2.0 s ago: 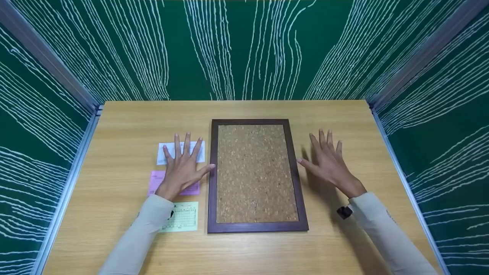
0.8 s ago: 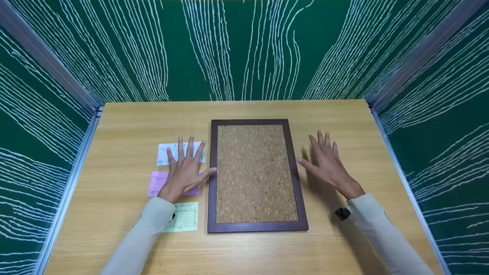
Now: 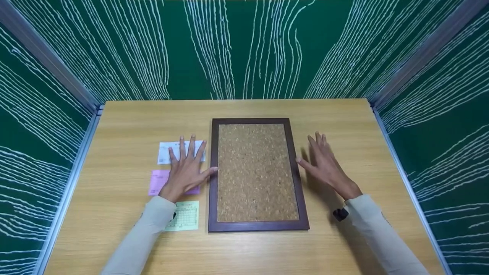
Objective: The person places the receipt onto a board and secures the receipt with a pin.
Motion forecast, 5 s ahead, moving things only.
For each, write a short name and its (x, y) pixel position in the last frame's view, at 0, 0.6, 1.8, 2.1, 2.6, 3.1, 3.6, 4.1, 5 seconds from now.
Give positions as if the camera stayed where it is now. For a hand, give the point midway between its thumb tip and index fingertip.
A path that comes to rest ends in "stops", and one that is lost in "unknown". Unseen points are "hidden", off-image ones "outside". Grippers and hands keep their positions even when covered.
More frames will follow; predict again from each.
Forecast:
left hand: (222, 154) (221, 153) (205, 148) (195, 146) (184, 144) (176, 144) (175, 143) (169, 143) (171, 144)
right hand: (313, 146) (307, 148) (301, 152) stops

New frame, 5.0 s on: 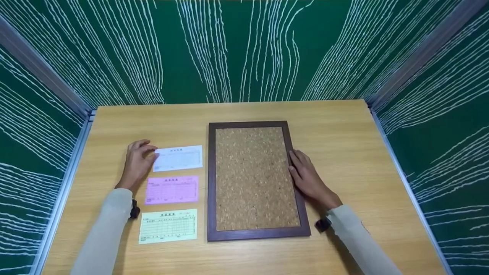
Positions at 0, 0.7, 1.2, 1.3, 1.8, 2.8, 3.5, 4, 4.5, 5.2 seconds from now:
white paper receipt: (178, 158) (176, 157) (173, 157) (174, 155) (174, 151) (176, 152) (180, 152) (181, 150) (182, 150) (187, 150)

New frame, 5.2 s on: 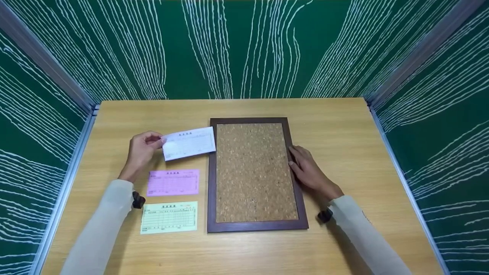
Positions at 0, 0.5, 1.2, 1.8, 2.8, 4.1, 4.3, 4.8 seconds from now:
white paper receipt: (189, 144) (193, 143) (198, 142) (200, 143) (207, 143) (222, 143) (225, 143) (231, 145)
left hand: (175, 138) (178, 137) (183, 136) (185, 136) (192, 136) (207, 135) (210, 135) (216, 137)
right hand: (299, 152) (300, 152) (299, 152) (299, 152) (282, 144) (265, 143) (263, 144) (265, 148)

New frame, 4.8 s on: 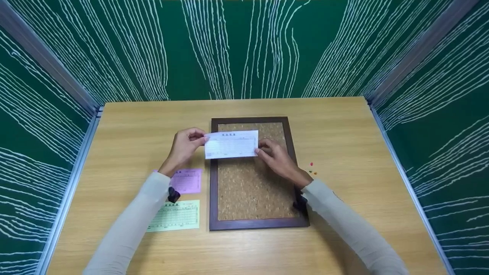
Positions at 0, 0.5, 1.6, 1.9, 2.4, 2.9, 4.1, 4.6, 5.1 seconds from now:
white paper receipt: (231, 144) (237, 144) (247, 144) (250, 143) (252, 144) stops
left hand: (217, 136) (223, 136) (232, 138) (235, 137) (238, 136) stops
right hand: (265, 147) (271, 147) (281, 147) (283, 146) (284, 148) stops

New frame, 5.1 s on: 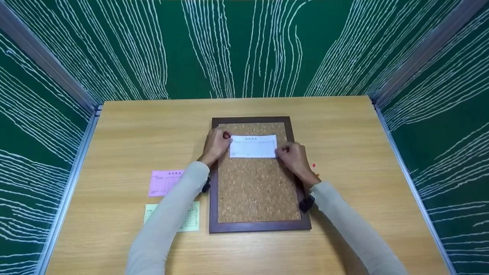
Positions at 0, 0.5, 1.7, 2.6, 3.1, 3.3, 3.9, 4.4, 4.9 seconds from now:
left hand: (240, 136) (241, 135) (243, 141) (244, 143) stops
right hand: (288, 150) (288, 150) (288, 150) (289, 150) (289, 150) (289, 151) (288, 152) (294, 145) (314, 145)

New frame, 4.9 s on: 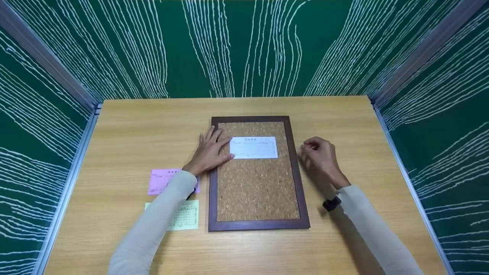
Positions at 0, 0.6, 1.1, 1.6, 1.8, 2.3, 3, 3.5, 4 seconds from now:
red push pin: hidden hidden hidden (313, 165) (313, 165) (310, 160) (305, 146) (302, 143) (297, 142)
right hand: (313, 144) (324, 151) (324, 159) (324, 164) (324, 164) (323, 156) (315, 143) (313, 140) (308, 139)

